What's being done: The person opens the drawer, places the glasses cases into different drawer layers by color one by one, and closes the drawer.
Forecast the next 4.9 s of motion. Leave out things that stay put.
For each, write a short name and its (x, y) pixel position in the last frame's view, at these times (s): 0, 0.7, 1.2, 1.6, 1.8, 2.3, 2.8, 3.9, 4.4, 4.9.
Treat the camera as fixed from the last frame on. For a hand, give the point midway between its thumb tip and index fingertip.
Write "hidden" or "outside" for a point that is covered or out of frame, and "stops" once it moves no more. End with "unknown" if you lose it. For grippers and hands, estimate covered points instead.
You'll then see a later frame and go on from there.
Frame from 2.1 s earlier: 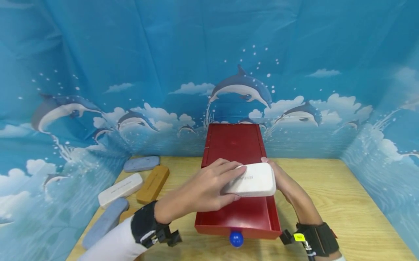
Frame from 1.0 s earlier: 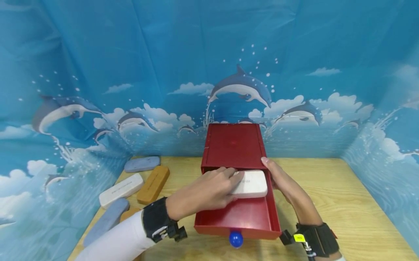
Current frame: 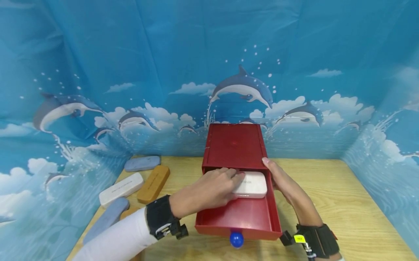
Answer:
left hand: (242, 186) (242, 186) (243, 196) (228, 206) (217, 211) (197, 215) (168, 191) (132, 173) (133, 177) (133, 179)

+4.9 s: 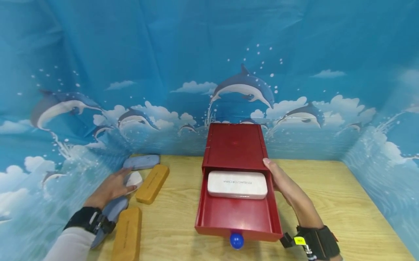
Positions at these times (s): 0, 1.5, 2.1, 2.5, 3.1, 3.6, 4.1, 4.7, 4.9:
white glasses case: (121, 186) (122, 183) (127, 176) (142, 171) (160, 167) (169, 167) (181, 169) (200, 176) (208, 178)
left hand: (132, 178) (129, 177) (138, 169) (153, 164) (170, 161) (180, 162) (192, 164) (214, 173) (222, 176)

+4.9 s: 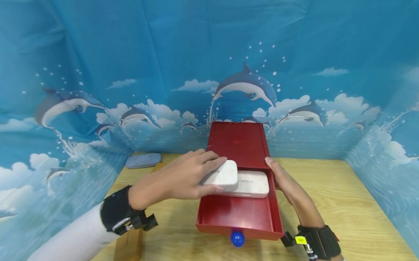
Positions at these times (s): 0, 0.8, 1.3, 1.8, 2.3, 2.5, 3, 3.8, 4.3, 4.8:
white glasses case: (209, 176) (230, 192) (240, 203) (240, 208) (237, 211) stops
left hand: (223, 175) (245, 194) (257, 204) (255, 211) (250, 216) (250, 216) (252, 216) (247, 205) (227, 197) (208, 198)

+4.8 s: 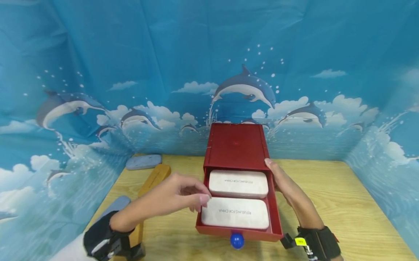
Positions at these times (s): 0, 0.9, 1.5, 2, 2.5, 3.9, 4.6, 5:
white glasses case: (238, 183) (238, 183) (238, 183) (238, 183) (238, 183) (238, 183) (238, 175) (238, 172)
white glasses case: (236, 213) (236, 213) (236, 213) (236, 213) (236, 213) (235, 210) (235, 196) (235, 189)
red drawer with blue knob: (238, 206) (238, 206) (238, 206) (238, 206) (239, 206) (238, 204) (238, 196) (238, 191)
left hand: (207, 199) (194, 237) (214, 240) (232, 241) (244, 244) (237, 238) (235, 226) (235, 215)

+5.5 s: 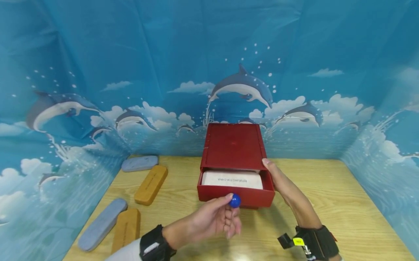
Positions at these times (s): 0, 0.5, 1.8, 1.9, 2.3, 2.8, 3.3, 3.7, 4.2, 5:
red drawer with blue knob: (236, 188) (236, 184) (235, 178) stops
left hand: (232, 205) (234, 199) (233, 184) (233, 184) (233, 183) (233, 183) (234, 183) (232, 189) (232, 200) (237, 196)
right hand: (261, 160) (260, 161) (261, 165) stops

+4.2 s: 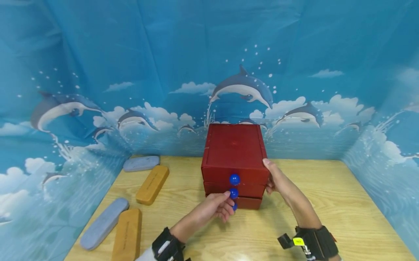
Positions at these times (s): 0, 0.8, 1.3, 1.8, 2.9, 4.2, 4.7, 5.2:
red drawer with blue knob: (234, 190) (235, 190) (235, 193) (235, 197) (235, 207) (235, 214) stops
left hand: (232, 200) (238, 196) (237, 201) (237, 211) (237, 237) (238, 252) (238, 255) outside

